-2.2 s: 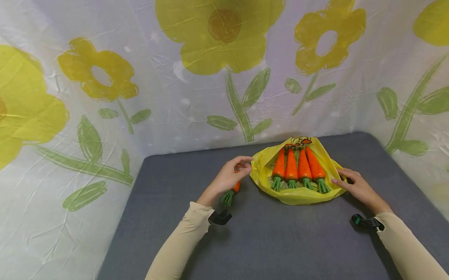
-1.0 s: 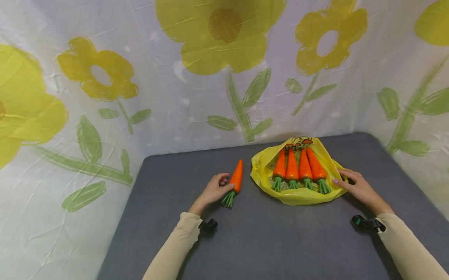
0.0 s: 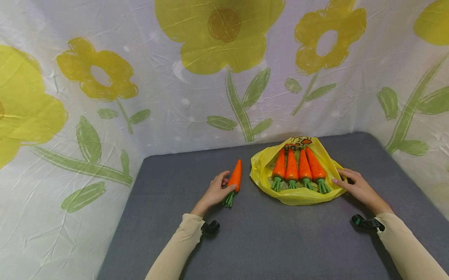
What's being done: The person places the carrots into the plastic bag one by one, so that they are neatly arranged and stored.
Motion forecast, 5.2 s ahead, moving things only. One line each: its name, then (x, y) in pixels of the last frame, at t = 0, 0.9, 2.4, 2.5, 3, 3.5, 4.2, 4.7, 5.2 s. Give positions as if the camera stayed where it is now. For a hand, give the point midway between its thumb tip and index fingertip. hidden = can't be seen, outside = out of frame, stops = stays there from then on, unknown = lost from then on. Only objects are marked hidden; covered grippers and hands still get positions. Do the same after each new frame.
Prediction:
orange toy carrot with green top: (235, 180) (234, 176) (232, 174) (232, 171) (234, 168) (241, 166) (259, 166) (275, 167) (287, 168)
left hand: (229, 178) (231, 177) (228, 175) (227, 174) (230, 171) (235, 170) (254, 171) (270, 171) (283, 171)

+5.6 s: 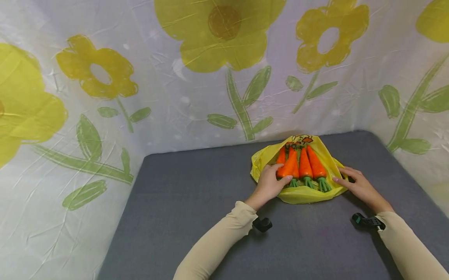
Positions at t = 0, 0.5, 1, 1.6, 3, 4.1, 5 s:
orange toy carrot with green top: (288, 166) (284, 165) (281, 163) (277, 162) (277, 161) (274, 160) (273, 160)
left hand: (283, 169) (280, 167) (276, 166) (272, 164) (272, 162) (270, 162) (268, 161)

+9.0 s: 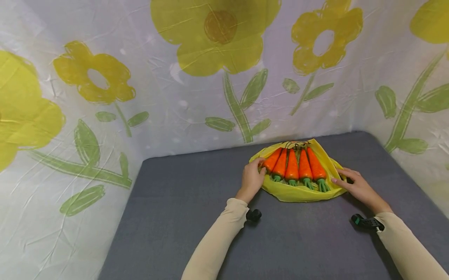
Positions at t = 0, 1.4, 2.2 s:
left hand: (261, 163) (245, 164) (244, 169)

